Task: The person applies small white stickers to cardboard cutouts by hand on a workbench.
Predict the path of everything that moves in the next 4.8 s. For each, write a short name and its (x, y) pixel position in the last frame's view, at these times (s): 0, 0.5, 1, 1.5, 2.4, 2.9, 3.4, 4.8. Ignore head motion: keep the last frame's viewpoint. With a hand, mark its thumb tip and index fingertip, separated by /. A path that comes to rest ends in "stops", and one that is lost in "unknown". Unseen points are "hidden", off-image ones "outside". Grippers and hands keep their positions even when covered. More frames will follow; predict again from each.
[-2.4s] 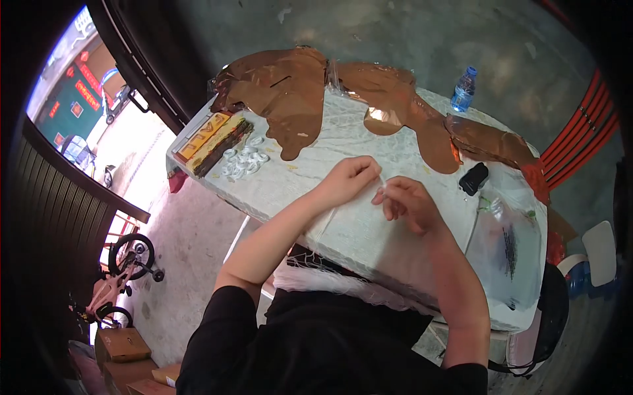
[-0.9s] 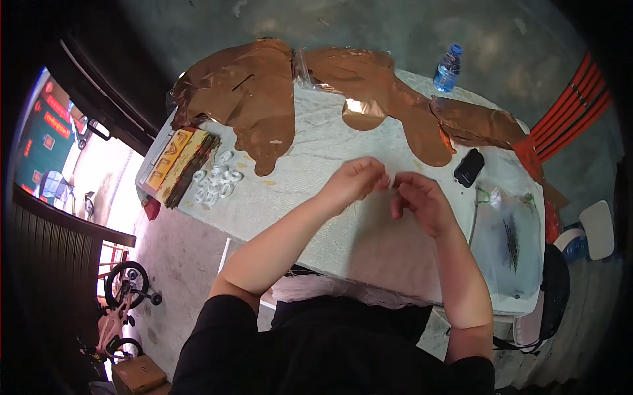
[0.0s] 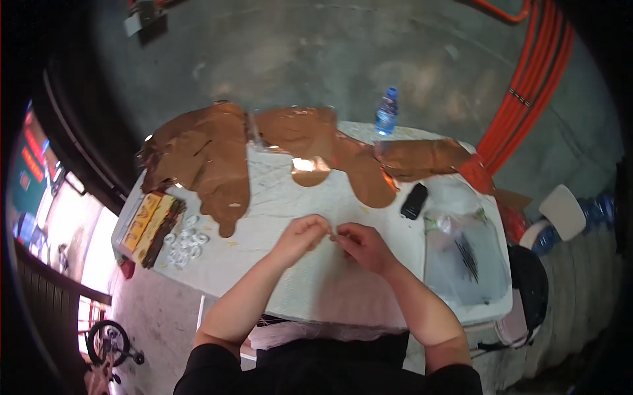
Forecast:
white ribbon: (332, 234) (338, 222) (344, 223) (345, 223) (336, 225) (335, 230) (326, 225) hidden
left hand: (324, 226)/(326, 232) (329, 228)/(334, 234) (318, 217)/(327, 214) (333, 230)/(339, 232) (331, 231)/(335, 233) (335, 235)/(339, 221) (326, 223)/(325, 221) (267, 321)/(267, 316)
right hand: (338, 239)/(334, 236) (347, 230)/(335, 223) (351, 225)/(342, 224) (352, 224)/(346, 222) (341, 233)/(333, 223) (342, 233)/(333, 233) (358, 219)/(349, 214) (332, 245)/(325, 246)

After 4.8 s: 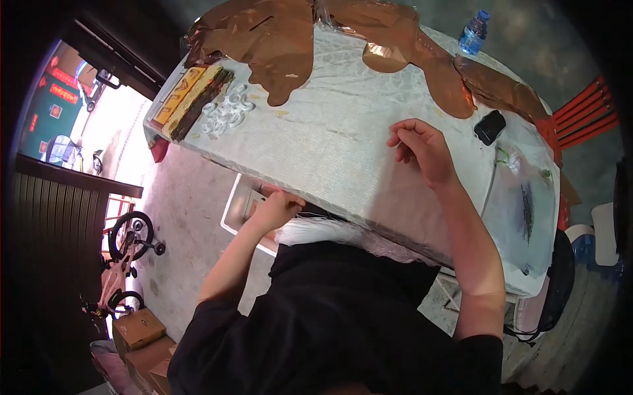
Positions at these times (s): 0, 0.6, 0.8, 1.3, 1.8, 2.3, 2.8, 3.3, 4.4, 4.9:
white ribbon: hidden (318, 220) (324, 194) (449, 73) (348, 60) (233, 195) (361, 149) (394, 133) (392, 136) (405, 116)
left hand: (300, 211)/(301, 205) (309, 223)/(309, 223) (308, 173)/(304, 174) (379, 121)/(388, 138) (131, 125)/(133, 127) (137, 128)/(139, 140) (354, 148)/(356, 140) (382, 142)/(382, 148) (389, 122)/(387, 137) (396, 130)/(391, 143)
right hand: (403, 131)/(393, 131) (378, 155)/(369, 153) (353, 190)/(339, 187) (488, 53)/(468, 50) (579, 133)/(573, 124) (480, 194)/(468, 181) (374, 152)/(373, 156) (402, 126)/(390, 133) (403, 133)/(389, 143) (412, 121)/(397, 127)

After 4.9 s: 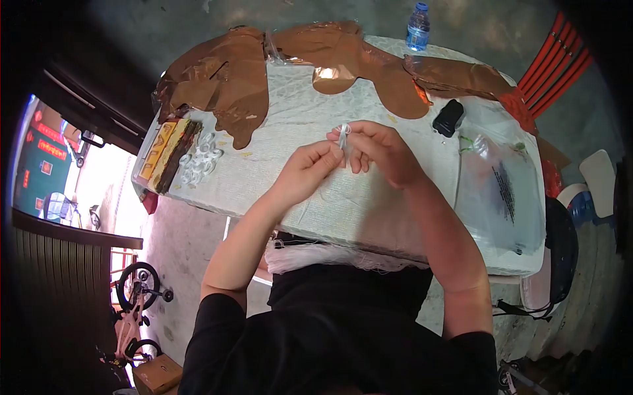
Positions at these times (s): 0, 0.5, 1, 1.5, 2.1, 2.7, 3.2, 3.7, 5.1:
white ribbon: (344, 135) (342, 146) (339, 141) (335, 158) (336, 159) (319, 163) (195, 168) hidden hidden
left hand: (338, 150)/(338, 163) (336, 147)/(337, 158) (336, 156)/(342, 162) (330, 162)/(325, 159) (327, 157)/(331, 161) (303, 160)/(307, 164) (195, 165)/(192, 161) (265, 244)/(268, 243) (308, 239)/(310, 231)
right hand: (350, 139)/(339, 147) (348, 142)/(340, 155) (345, 145)/(332, 146) (339, 167)/(336, 168) (339, 163)/(338, 173) (350, 139)/(341, 141) (344, 149)/(336, 150) (341, 153)/(335, 155) (328, 174)/(321, 176)

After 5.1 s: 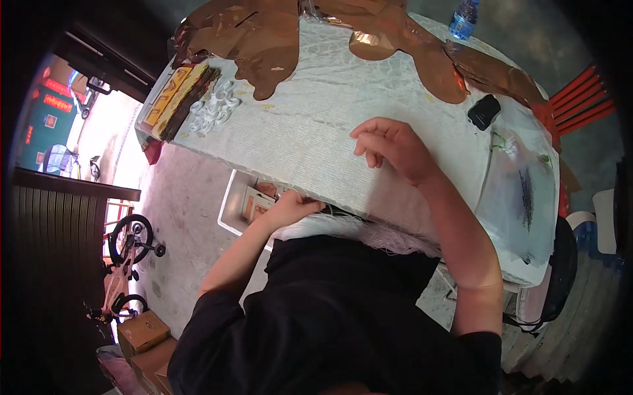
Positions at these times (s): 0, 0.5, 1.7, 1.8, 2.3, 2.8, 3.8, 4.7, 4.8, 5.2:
white ribbon: (329, 209) (318, 152) (226, 201) (205, 185) (341, 153) (370, 130) (364, 143) (369, 116) (365, 125) (362, 122)
left hand: (321, 207)/(324, 199) (310, 155)/(312, 156) (122, 153)/(126, 165) (144, 137)/(151, 143) (337, 152)/(341, 142) (355, 148)/(354, 152) (353, 123)/(355, 141) (358, 141)/(357, 147) (359, 138)/(358, 146) (358, 134)/(363, 146)
right hand: (362, 139)/(353, 140) (331, 176)/(329, 188) (434, 177)/(432, 172) (405, 150)/(406, 148) (348, 159)/(345, 163) (377, 118)/(363, 131) (377, 130)/(363, 145) (383, 112)/(363, 127) (379, 117)/(363, 134) (378, 118)/(355, 128)

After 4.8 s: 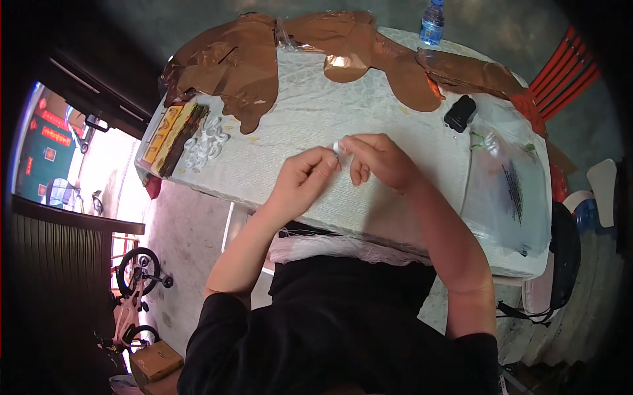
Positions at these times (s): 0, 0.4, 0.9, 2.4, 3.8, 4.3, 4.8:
white ribbon: (337, 148) (334, 146) (333, 163) (330, 148) (182, 150) hidden hidden
left hand: (333, 161)/(334, 169) (333, 157)/(339, 168) (323, 158)/(322, 160) (331, 155)/(328, 137) (181, 143)/(178, 142) (283, 231)/(285, 228) (295, 231)/(294, 231)
right hand: (348, 139)/(337, 157) (346, 141)/(328, 153) (339, 166)/(335, 171) (343, 159)/(325, 155) (345, 150)/(333, 152) (341, 156)/(330, 157) (335, 164)/(325, 165)

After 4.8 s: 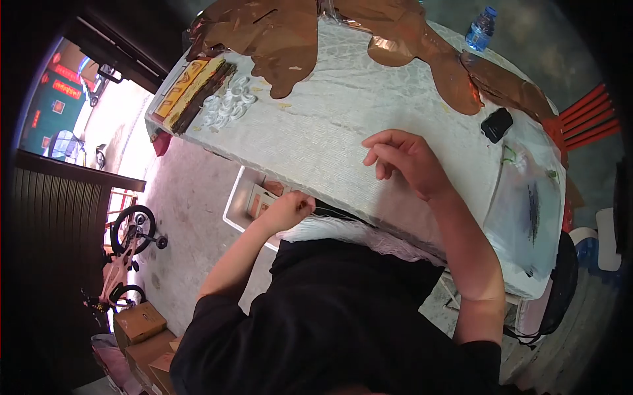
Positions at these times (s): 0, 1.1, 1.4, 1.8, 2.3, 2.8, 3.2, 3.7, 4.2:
white ribbon: (320, 209) (385, 61) (194, 151) (267, 203) (349, 161) (385, 139) (382, 145) (388, 136) (385, 137)
left hand: (311, 210)/(310, 209) (163, 116)/(169, 124) (131, 146)/(133, 144) (146, 139)/(150, 147) (343, 168)/(344, 151) (377, 157)/(372, 161) (375, 149)/(372, 155) (379, 161)/(372, 169) (379, 145)/(377, 157)
right hand: (378, 148)/(366, 146) (577, 122)/(567, 109) (545, 177)/(535, 181) (479, 186)/(473, 181) (367, 164)/(363, 170) (394, 136)/(384, 145) (391, 144)/(381, 155) (398, 133)/(386, 142) (393, 138)/(384, 145)

